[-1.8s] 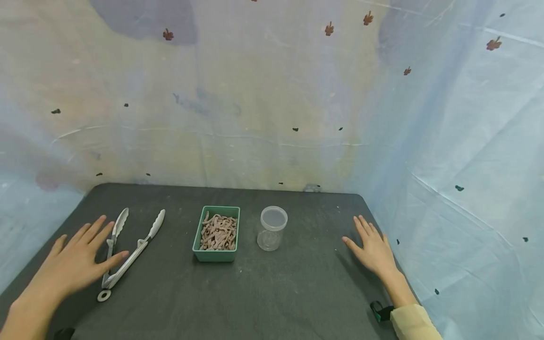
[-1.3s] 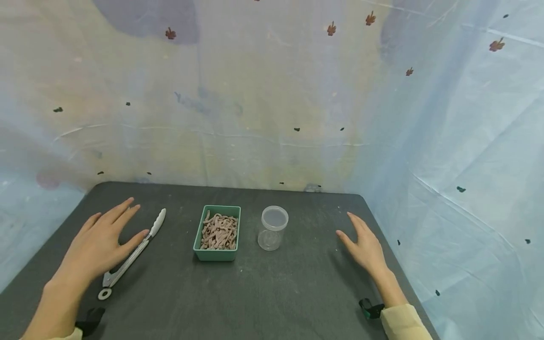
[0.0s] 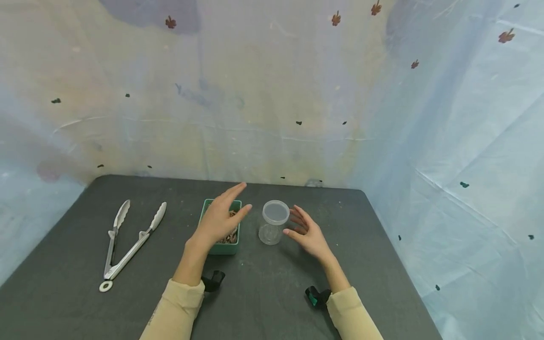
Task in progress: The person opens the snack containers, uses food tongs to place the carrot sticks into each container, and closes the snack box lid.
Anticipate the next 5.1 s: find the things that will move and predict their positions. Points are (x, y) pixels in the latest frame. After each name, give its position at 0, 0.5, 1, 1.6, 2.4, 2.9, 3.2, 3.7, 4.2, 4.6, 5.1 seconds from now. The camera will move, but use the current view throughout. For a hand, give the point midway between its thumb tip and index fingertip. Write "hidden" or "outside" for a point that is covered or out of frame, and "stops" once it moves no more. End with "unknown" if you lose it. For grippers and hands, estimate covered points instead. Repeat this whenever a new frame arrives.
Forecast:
left hand: (244, 196) (270, 204) (273, 212) (273, 212) (269, 211) (270, 212) (269, 210) (269, 212) stops
right hand: (286, 218) (277, 221) stops

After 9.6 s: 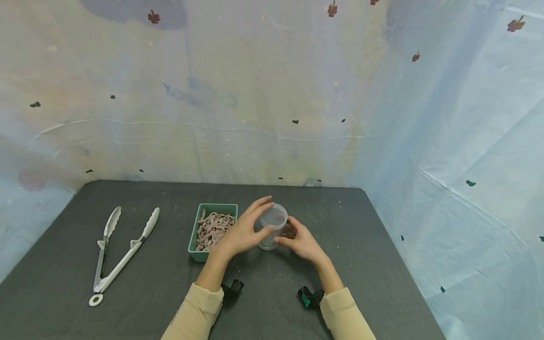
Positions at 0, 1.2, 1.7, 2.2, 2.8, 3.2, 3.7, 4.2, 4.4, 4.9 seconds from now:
round translucent lid: (273, 217) (273, 217) (273, 216) (274, 214) (265, 221) (261, 236) (258, 259) (256, 285) (253, 290) (254, 292)
left hand: (271, 216) (272, 217) (272, 217) (272, 214) (262, 222) (258, 237) (257, 261) (254, 288) (252, 293) (251, 296)

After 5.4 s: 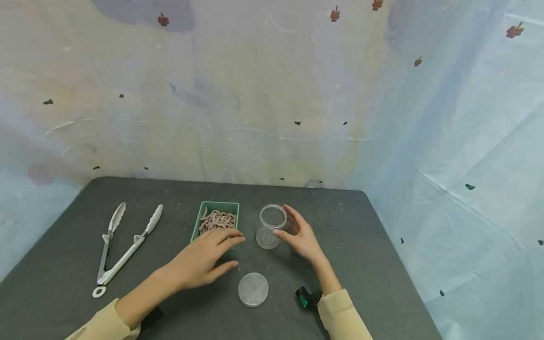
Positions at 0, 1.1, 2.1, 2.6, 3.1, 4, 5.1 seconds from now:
white-tipped metal tongs: (120, 243) (120, 243) (121, 243) (115, 237) (115, 231) (116, 218) (149, 218)
left hand: (238, 253) (130, 222) (115, 246) (108, 239) (111, 230) (113, 217) (146, 217)

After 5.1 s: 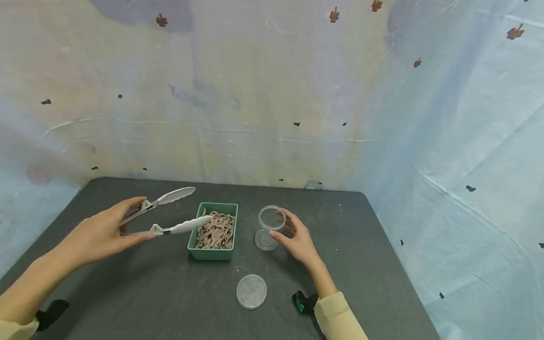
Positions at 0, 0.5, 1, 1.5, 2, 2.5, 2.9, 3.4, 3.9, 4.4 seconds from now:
white-tipped metal tongs: (146, 219) (161, 222) (176, 220) (182, 221) (179, 222) (177, 224) (176, 224) (176, 219) (175, 214) (174, 212)
bunch of pinkish-brown food strips: hidden hidden hidden hidden hidden (213, 229) (213, 228) (215, 224) (217, 219) (217, 216)
left hand: (144, 218) (162, 221) (177, 220) (185, 220) (182, 223) (180, 224) (178, 224) (177, 220) (176, 214) (175, 213)

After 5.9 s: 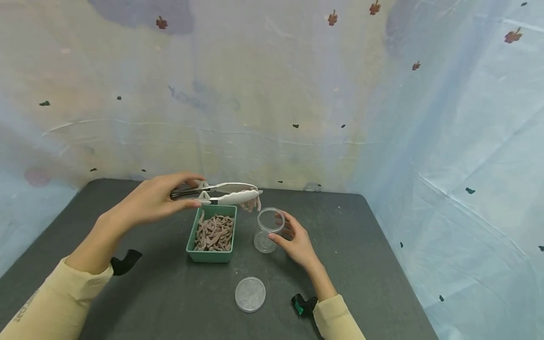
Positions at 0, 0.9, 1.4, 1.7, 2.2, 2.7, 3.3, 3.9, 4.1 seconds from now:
white-tipped metal tongs: (200, 193) (228, 204) (230, 208) (228, 209) (226, 207) (201, 205) (183, 220) (186, 220) (191, 220)
bunch of pinkish-brown food strips: (251, 202) (273, 217) (270, 222) (264, 242) stops
left hand: (198, 193) (227, 203) (231, 208) (230, 210) (227, 208) (201, 206) (185, 220) (189, 221) (193, 221)

